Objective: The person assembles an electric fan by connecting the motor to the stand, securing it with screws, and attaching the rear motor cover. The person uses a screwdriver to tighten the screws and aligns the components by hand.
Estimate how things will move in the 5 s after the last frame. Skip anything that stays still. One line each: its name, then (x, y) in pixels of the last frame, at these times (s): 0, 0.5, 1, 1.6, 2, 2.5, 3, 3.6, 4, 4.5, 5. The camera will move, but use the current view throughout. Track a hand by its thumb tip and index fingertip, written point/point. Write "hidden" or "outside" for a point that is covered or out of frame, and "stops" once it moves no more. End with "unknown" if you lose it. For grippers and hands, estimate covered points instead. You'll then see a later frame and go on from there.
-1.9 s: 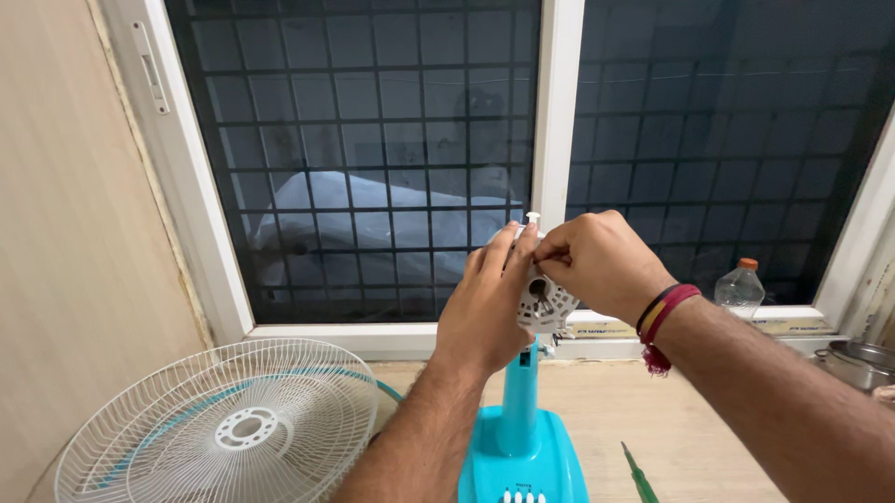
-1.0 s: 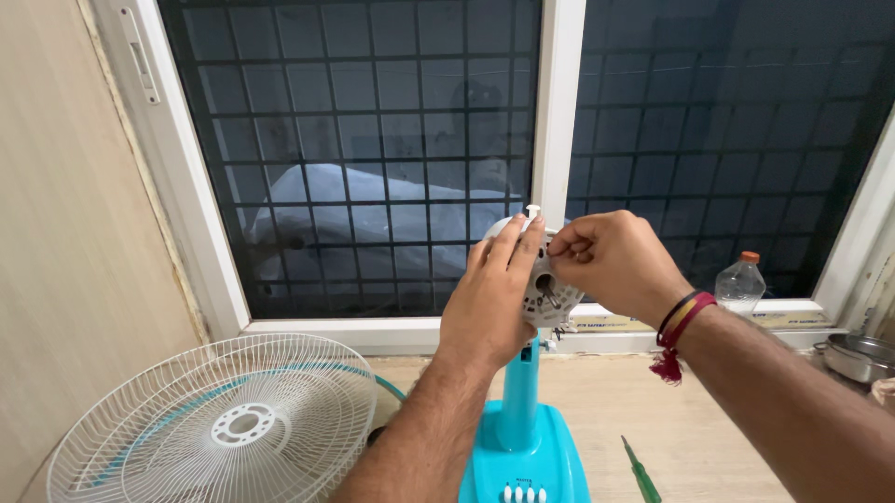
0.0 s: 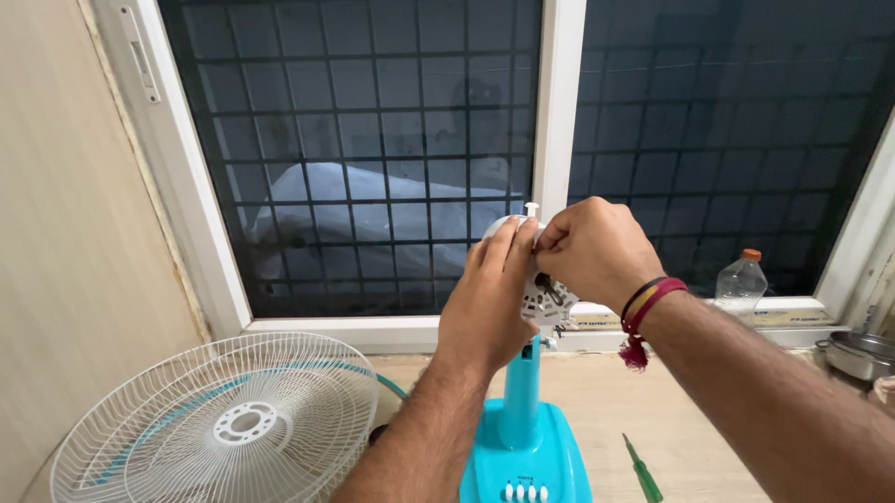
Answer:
green screwdriver: (642, 469) (642, 469) (642, 469) (642, 469) (642, 469) (650, 411) (597, 295) (572, 286) (579, 278) (585, 275) (589, 272)
left hand: (521, 323)/(536, 222) (524, 326)/(536, 223) (521, 298)/(536, 231) (540, 252)/(537, 230) (539, 254)/(543, 227) (534, 251)/(539, 228) (530, 249)/(537, 227) (530, 252)/(540, 228) (525, 255)/(538, 227) (562, 269)/(538, 227) (555, 276)/(535, 225)
right hand: (543, 249)/(547, 252) (546, 258)/(553, 257) (549, 255)/(551, 262) (568, 261)/(553, 262) (611, 439)/(643, 428) (644, 402)/(640, 419) (574, 276)/(584, 265) (562, 280)/(565, 274) (574, 280)/(577, 276) (567, 275)/(581, 254) (573, 249)/(581, 248)

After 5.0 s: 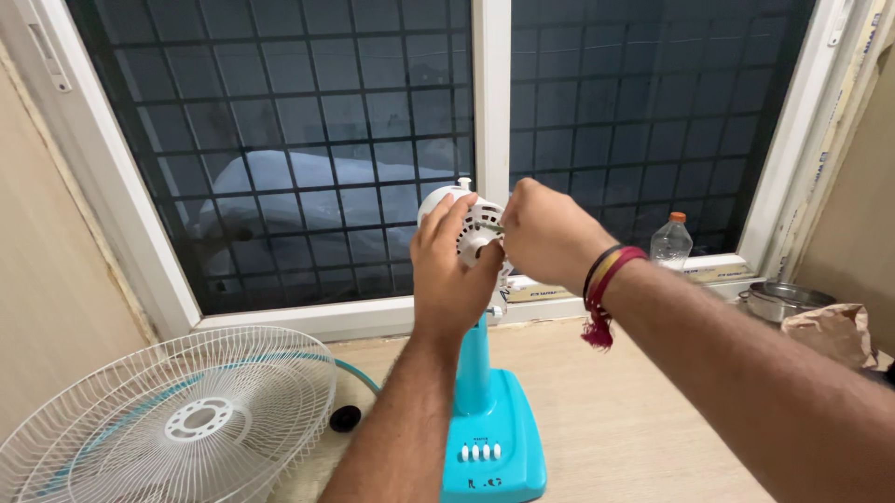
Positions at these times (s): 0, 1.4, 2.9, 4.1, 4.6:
green screwdriver: (496, 231) (527, 241) (499, 234) (513, 227) (511, 226)
right hand: (508, 219)/(516, 218) (518, 251)/(525, 239) (505, 247)/(514, 230) (506, 240)/(519, 231) (502, 234)/(515, 227)

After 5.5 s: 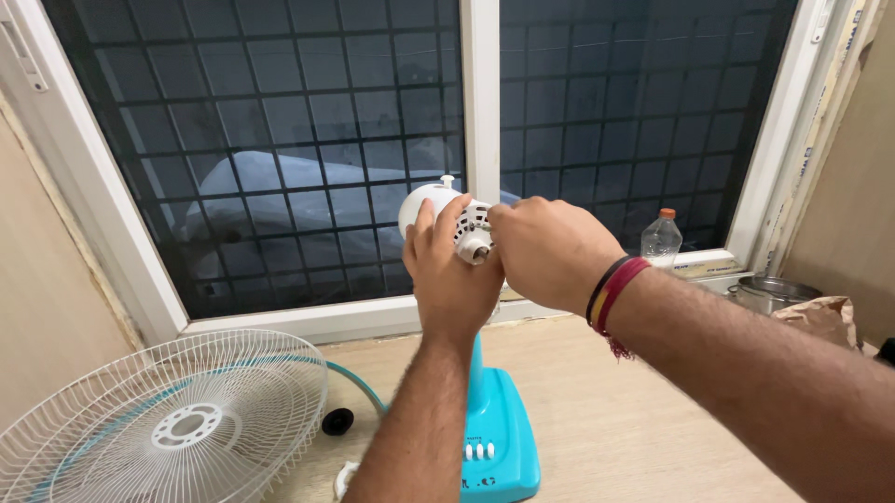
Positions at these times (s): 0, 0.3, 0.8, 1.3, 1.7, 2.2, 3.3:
green screwdriver: (488, 226) (489, 230) (494, 234) (493, 230) (501, 239) (524, 273) (501, 266)
white fan motor head: (453, 231) (455, 235) (457, 234) (457, 231) (464, 230) (470, 232) (469, 243)
left hand: (503, 240)/(469, 200) (499, 244)/(470, 200) (504, 242)/(471, 197) (494, 247)/(474, 200) (500, 248)/(471, 198) (477, 249)/(465, 198) (444, 234)/(442, 211)
right hand: (511, 246)/(514, 241) (510, 249)/(512, 244) (505, 241)/(510, 246) (512, 256)/(515, 259) (498, 236)/(501, 252) (518, 271)/(513, 286) (486, 265)/(479, 283)

